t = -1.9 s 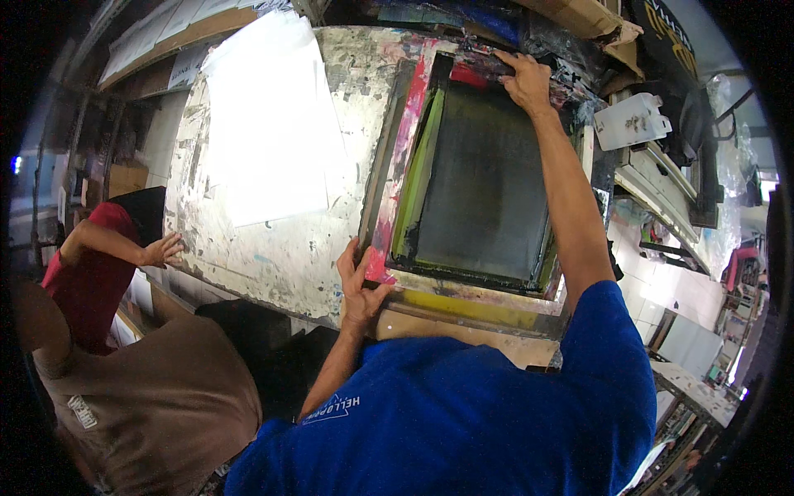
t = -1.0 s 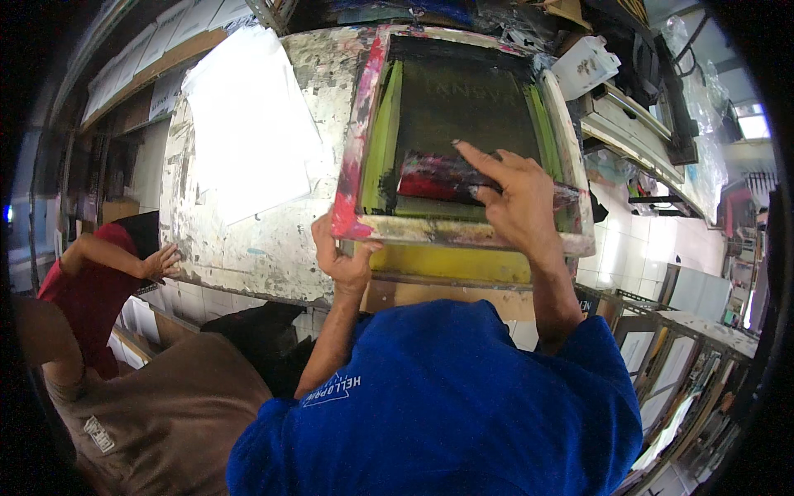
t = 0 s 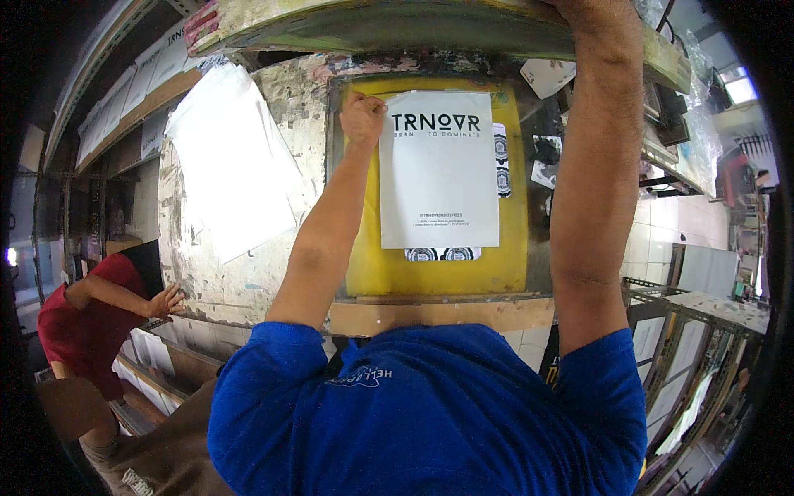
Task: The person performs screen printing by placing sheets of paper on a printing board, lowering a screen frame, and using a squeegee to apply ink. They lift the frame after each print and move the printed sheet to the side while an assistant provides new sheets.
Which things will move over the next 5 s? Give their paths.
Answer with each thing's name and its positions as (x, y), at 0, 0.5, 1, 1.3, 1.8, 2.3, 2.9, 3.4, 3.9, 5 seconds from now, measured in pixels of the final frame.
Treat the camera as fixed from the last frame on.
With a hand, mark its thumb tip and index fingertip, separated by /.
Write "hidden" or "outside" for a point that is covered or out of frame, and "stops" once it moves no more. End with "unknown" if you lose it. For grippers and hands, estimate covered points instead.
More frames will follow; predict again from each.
paint-stained wooden screen frame: (440, 22) (428, 21) (418, 21) (417, 21) (412, 24) (414, 32) (444, 33) (439, 42) (442, 47) (427, 155)
white sheet: (439, 169) (411, 161) (243, 197) (226, 223) (186, 273) (186, 273) hidden hidden hidden hidden
white sheet: hidden hidden hidden hidden (230, 184) (338, 203) (438, 160) (438, 169) (441, 169) hidden
left hand: (384, 108)/(380, 102) (317, 121)/(316, 120) (194, 243)/(193, 243) (186, 248)/(182, 252) (275, 210)/(271, 209) (355, 220)/(337, 196) (451, 195)/(450, 158) (455, 205)/(454, 167) (455, 203)/(454, 164) (372, 273)/(337, 239)
right hand: outside outside outside outside outside outside outside outside outside (441, 233)/(422, 198)

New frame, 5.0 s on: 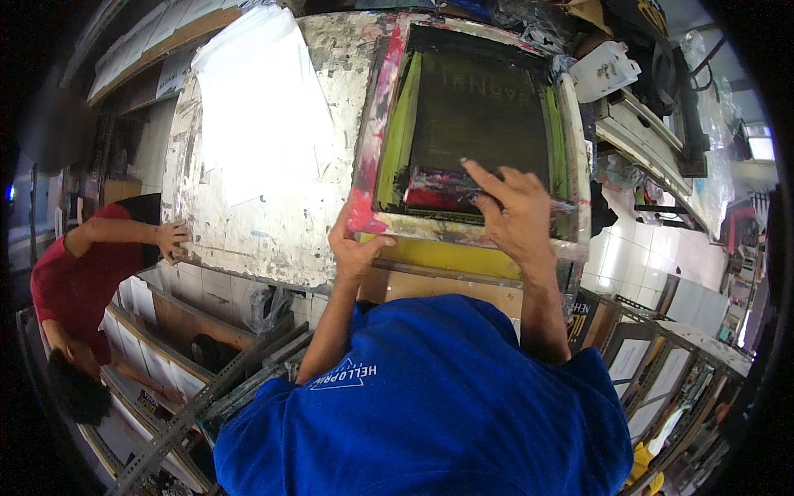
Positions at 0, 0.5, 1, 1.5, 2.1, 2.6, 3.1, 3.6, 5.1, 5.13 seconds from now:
paint-stained wooden screen frame: (474, 126) (469, 134) (464, 141) (470, 138) (490, 106) outside outside outside outside outside
red ink-stained squeegee: (484, 195) (480, 147) (480, 58) (484, 75) (512, 178) outside hidden hidden hidden hidden
white sheet: hidden hidden hidden hidden (455, 216) (455, 216) (505, 120) (347, 116) hidden hidden
white sheet: hidden hidden hidden hidden hidden hidden hidden hidden (393, 125) (410, 121)
left hand: (393, 236)/(361, 196) (393, 240)/(367, 207) (393, 245)/(366, 209) (396, 246)/(366, 211) (375, 185)/(327, 158) (420, 72)/(409, 61) (413, 67)/(409, 64) (246, 138)/(247, 139) (414, 173)/(410, 145) (424, 172)/(422, 143)
right hand: (477, 205)/(468, 164) (475, 159)/(465, 118) (479, 62)/(469, 31) (477, 79)/(462, 57) (500, 208)/(501, 148) outside outside outside outside outside

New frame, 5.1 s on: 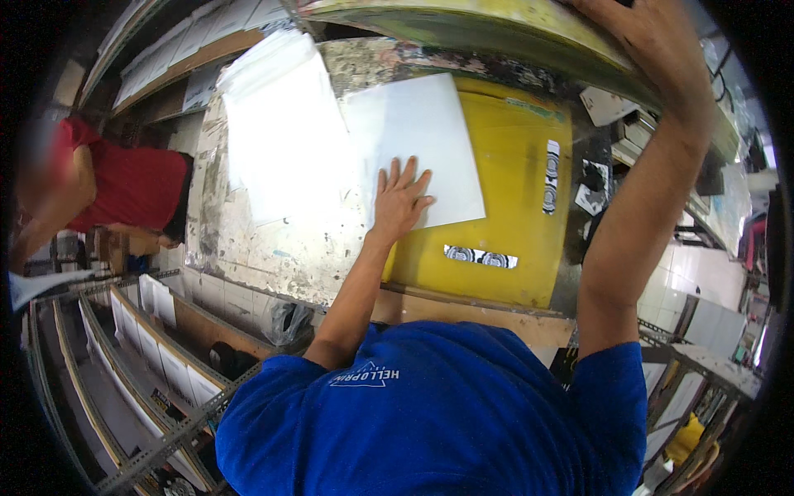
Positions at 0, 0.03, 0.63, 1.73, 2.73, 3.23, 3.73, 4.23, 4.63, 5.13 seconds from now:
paint-stained wooden screen frame: (509, 31) (519, 30) (542, 46) (496, 154) (479, 167) (483, 161) (493, 155) (517, 109) (531, 62) (548, 38)
red ink-stained squeegee: hidden hidden hidden (512, 217) (501, 98) (501, 61) (501, 203) (550, 80) hidden hidden
white sheet: (413, 151) (430, 148) hidden hidden hidden hidden hidden (492, 181) (492, 181) (496, 172)
right hand: outside outside outside (511, 227)/(505, 189) (497, 104)/(485, 70) (501, 69)/(493, 44) (498, 215)/(487, 172) (555, 101)/(551, 38) outside outside

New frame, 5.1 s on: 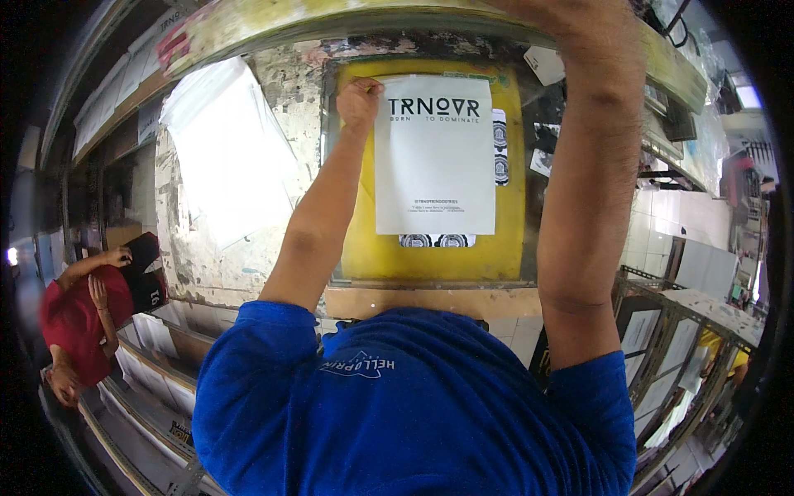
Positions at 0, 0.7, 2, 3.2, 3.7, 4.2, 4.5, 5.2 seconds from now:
paint-stained wooden screen frame: (416, 19) (389, 3) (388, 3) (426, 23) (425, 27) (401, 144) (423, 142) (411, 153)
red ink-stained squeegee: hidden hidden hidden hidden hidden (423, 184) (439, 223) (437, 73)
white sheet: (434, 154) (305, 174) (147, 326) hidden hidden hidden hidden hidden
white sheet: hidden hidden (218, 172) (435, 151) (434, 153) (402, 264) hidden hidden
left hand: (379, 87)/(376, 82) (233, 175)/(234, 177) (244, 185)/(245, 183) (449, 210)/(456, 183) (452, 210)/(456, 179) (360, 237)/(297, 187) (375, 257)/(338, 225) (373, 261)/(341, 232)
right hand: outside outside outside outside outside (430, 199)/(406, 164) (431, 227)/(412, 195) (441, 82)/(418, 47)

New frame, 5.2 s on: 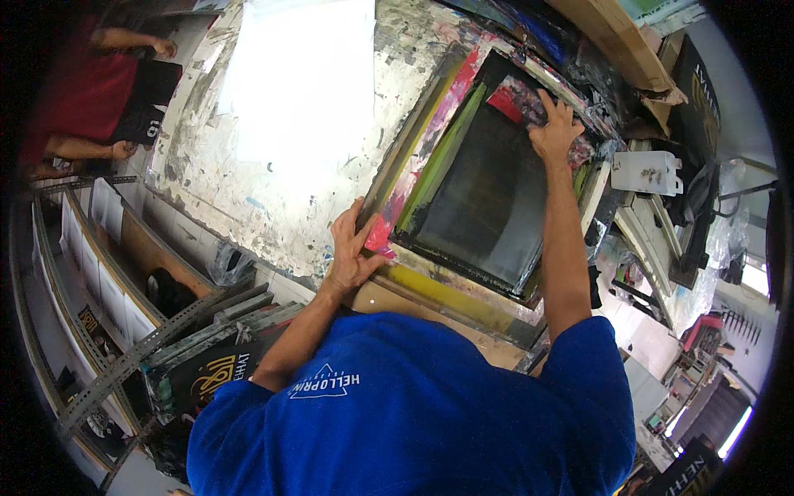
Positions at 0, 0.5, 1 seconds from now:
paint-stained wooden screen frame: (486, 180) (492, 181) (515, 190)
red ink-stained squeegee: (540, 122) (543, 101) (505, 258)
right hand: (537, 130)/(540, 89) (537, 110)/(533, 81) (500, 261)/(499, 229)

